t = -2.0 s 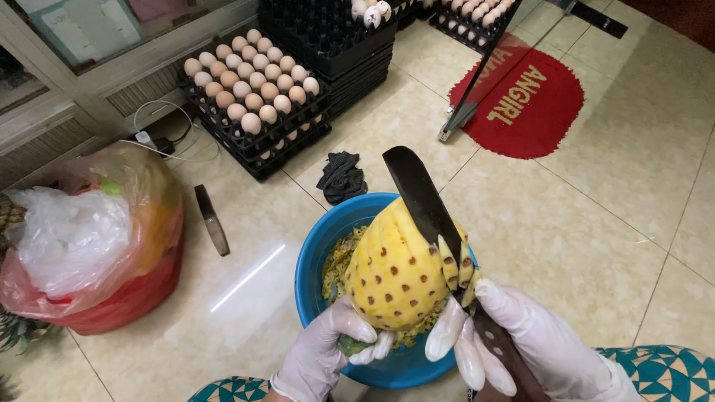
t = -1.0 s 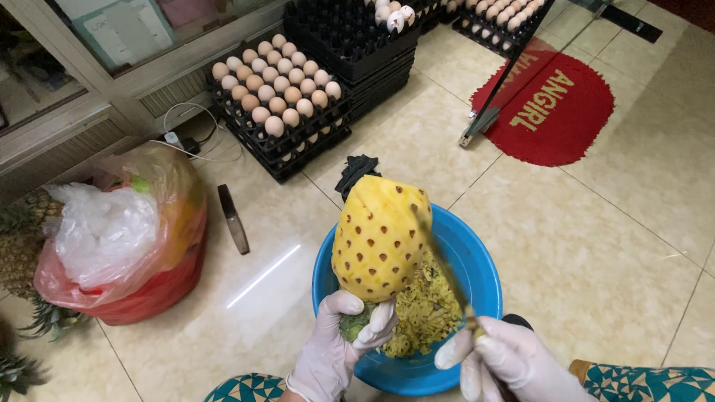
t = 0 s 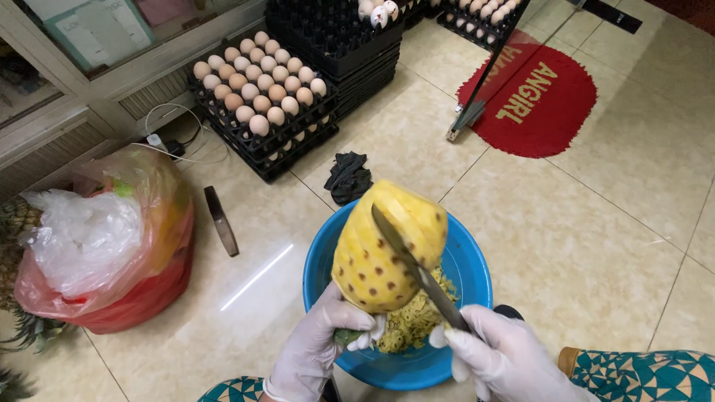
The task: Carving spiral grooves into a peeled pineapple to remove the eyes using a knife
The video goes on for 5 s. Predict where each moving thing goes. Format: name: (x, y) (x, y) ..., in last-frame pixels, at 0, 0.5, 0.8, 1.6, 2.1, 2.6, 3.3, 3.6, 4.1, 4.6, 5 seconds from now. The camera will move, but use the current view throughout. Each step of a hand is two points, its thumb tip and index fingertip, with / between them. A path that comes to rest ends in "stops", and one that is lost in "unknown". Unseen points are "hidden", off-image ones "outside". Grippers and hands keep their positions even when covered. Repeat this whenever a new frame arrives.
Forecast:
peeled yellow pineapple: (389, 246) (372, 239) (375, 241) (380, 244) (383, 245) (405, 259) (359, 224) (363, 228) (368, 231) (375, 235) (367, 235)
large black knife with wooden handle: (430, 285) (455, 289) (441, 289) (437, 292) (442, 292) (449, 277) (462, 288) (426, 298) (427, 299) (418, 285) (456, 285)
left hand: (369, 321)/(391, 291) (353, 310)/(386, 300) (350, 312)/(381, 307) (354, 315)/(375, 326) (352, 318)/(376, 328) (377, 329)/(401, 314) (353, 297)/(364, 264) (355, 302)/(368, 267) (359, 304)/(367, 268) (362, 314)/(352, 234) (356, 309)/(368, 257)
right hand: (450, 329)/(437, 343) (484, 323)/(441, 377) (473, 320)/(433, 375) (466, 324)/(431, 371) (471, 328)/(434, 343) (466, 295)/(428, 350) (478, 325)/(458, 353) (444, 342)/(457, 348) (444, 343)/(457, 351) (433, 325)/(421, 337) (484, 322)/(442, 354)

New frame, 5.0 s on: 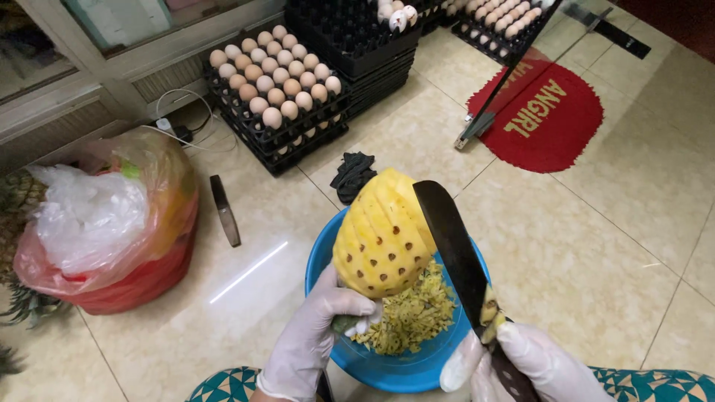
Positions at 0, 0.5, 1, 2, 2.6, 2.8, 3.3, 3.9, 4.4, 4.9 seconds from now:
peeled yellow pineapple: (387, 233) (396, 237) (399, 238) (420, 254) (386, 222) (387, 223) (403, 233) (394, 228) (396, 230) (405, 237)
large black knife with wooden handle: (474, 290) (453, 293) (455, 294) (456, 279) (427, 303) (426, 299) (425, 291) (445, 293) stops
left hand: (374, 305)/(384, 256) (372, 310)/(389, 260) (373, 312)/(396, 279) (393, 328)/(391, 248) (379, 292)/(377, 239) (375, 295)/(375, 240) (387, 308)/(381, 234) (376, 304)/(381, 240) (374, 307)/(383, 246) (379, 315)/(384, 246)
right hand: (501, 328)/(455, 357) (483, 325)/(440, 370) (480, 331)/(441, 371) (467, 287)/(427, 343) (441, 346)/(458, 357) (443, 344)/(458, 351) (434, 331)/(431, 343) (474, 327)/(432, 380) (469, 323)/(432, 375) (469, 328)/(433, 373)

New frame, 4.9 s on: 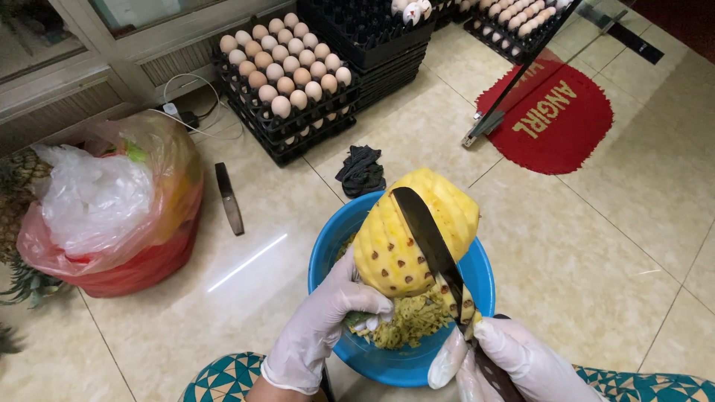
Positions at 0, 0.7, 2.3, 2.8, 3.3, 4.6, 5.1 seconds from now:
peeled yellow pineapple: (416, 231) (406, 226) (397, 213) (408, 223) (412, 228) (389, 208) (386, 208)
large black knife with wooden handle: (455, 287) (488, 277) (437, 308) (440, 300) (442, 292) (438, 295) (455, 300)
left hand: (388, 307)/(392, 239) (394, 297)/(373, 214) (390, 285)/(358, 200) (385, 296)/(385, 226) (387, 302)/(387, 233) (386, 279)/(364, 215) (384, 273)/(380, 234)
right hand: (478, 323)/(440, 367) (499, 302)/(455, 337) (451, 341)/(426, 368) unknown

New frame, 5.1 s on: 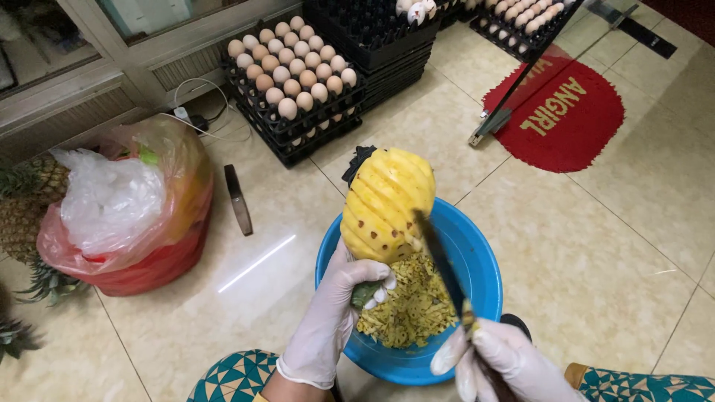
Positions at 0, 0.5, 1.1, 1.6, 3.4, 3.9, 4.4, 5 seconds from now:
peeled yellow pineapple: (388, 205) (384, 211) (400, 220) (396, 221) (405, 229) (405, 230) (421, 240) (426, 239)
large black knife with wooden handle: (457, 296) (473, 303) (423, 307) (420, 306) hidden hidden (443, 307) (437, 293)
left hand: (386, 270)/(383, 231) (383, 276)/(381, 239) (396, 300)/(383, 236) (395, 299)/(379, 232) (393, 305)/(384, 239) (393, 306)/(379, 238) (403, 320)/(383, 230) (403, 318)/(381, 219)
right hand: (477, 327)/(439, 367) (489, 329)/(447, 366) (442, 351)/(454, 348) (439, 347)/(451, 348) unknown

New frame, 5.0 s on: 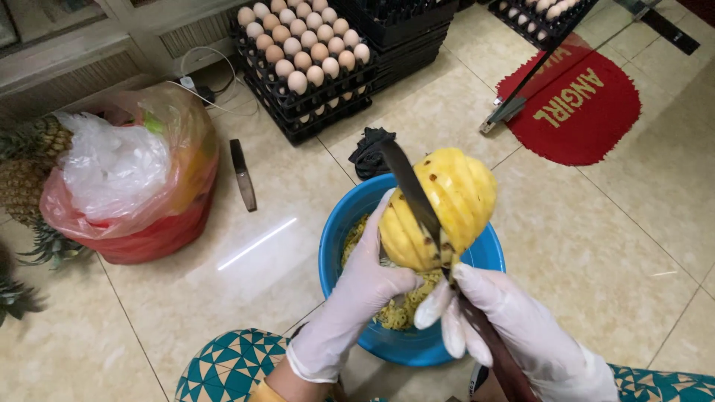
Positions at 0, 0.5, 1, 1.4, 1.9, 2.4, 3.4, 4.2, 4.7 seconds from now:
peeled yellow pineapple: (438, 209) (404, 184) (418, 176) (438, 156) (459, 149) (456, 138) (463, 182) (465, 180) (452, 171)
large black knife with wooden handle: (447, 262) (424, 274) (424, 242) (480, 253) (485, 234) (518, 249) (481, 268) (472, 241) (496, 255)
left hand: (411, 286)/(392, 188) (395, 258)/(391, 215) (414, 244)/(405, 210) (426, 224)/(421, 194) (442, 216)/(437, 187) (445, 201)/(445, 193) (450, 247)/(458, 246) (467, 253)/(458, 214) (442, 237)/(455, 224)
right hand: (459, 267)/(421, 324) (435, 314)/(453, 333) (436, 276)/(433, 299) (498, 267)/(458, 317) (499, 245)/(463, 295) (510, 256)/(480, 275) (493, 301)/(518, 323) (483, 277)/(476, 302) (514, 269)/(468, 314)

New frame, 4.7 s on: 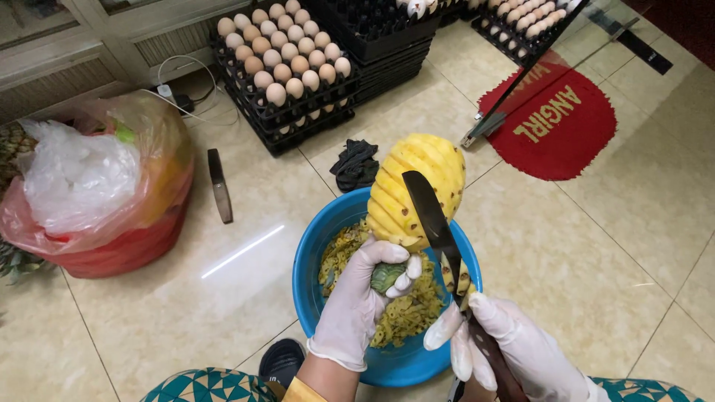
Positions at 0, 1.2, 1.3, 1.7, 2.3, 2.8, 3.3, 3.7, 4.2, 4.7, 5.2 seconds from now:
peeled yellow pineapple: (416, 191) (434, 200) (423, 192) (422, 187) (419, 187) (429, 190) (451, 202) (433, 192) (436, 193) stops
large black knife with wooden handle: (458, 277) (484, 260) (495, 266) (441, 280) (460, 286) (466, 286) (465, 272) (458, 273) (457, 275) (453, 257) (488, 282)
left hand: (404, 257)/(419, 243) (430, 265)/(425, 222) (419, 256)/(422, 241) (406, 246)/(415, 249) (411, 246)/(419, 254) (408, 247)/(421, 261) (430, 262)/(439, 275) (417, 255)/(429, 254) (417, 259)/(435, 253) (423, 265)/(434, 263) (411, 261)/(431, 261)
right hand: (474, 291)/(430, 338) (494, 264)/(447, 304) (494, 283)/(455, 314) (451, 317)/(476, 340) (469, 305)/(443, 337) (484, 297)/(445, 341) (478, 274)/(442, 326) (470, 310)/(469, 325) (469, 313)/(477, 332) (466, 296)/(457, 316) (509, 305)/(457, 352)

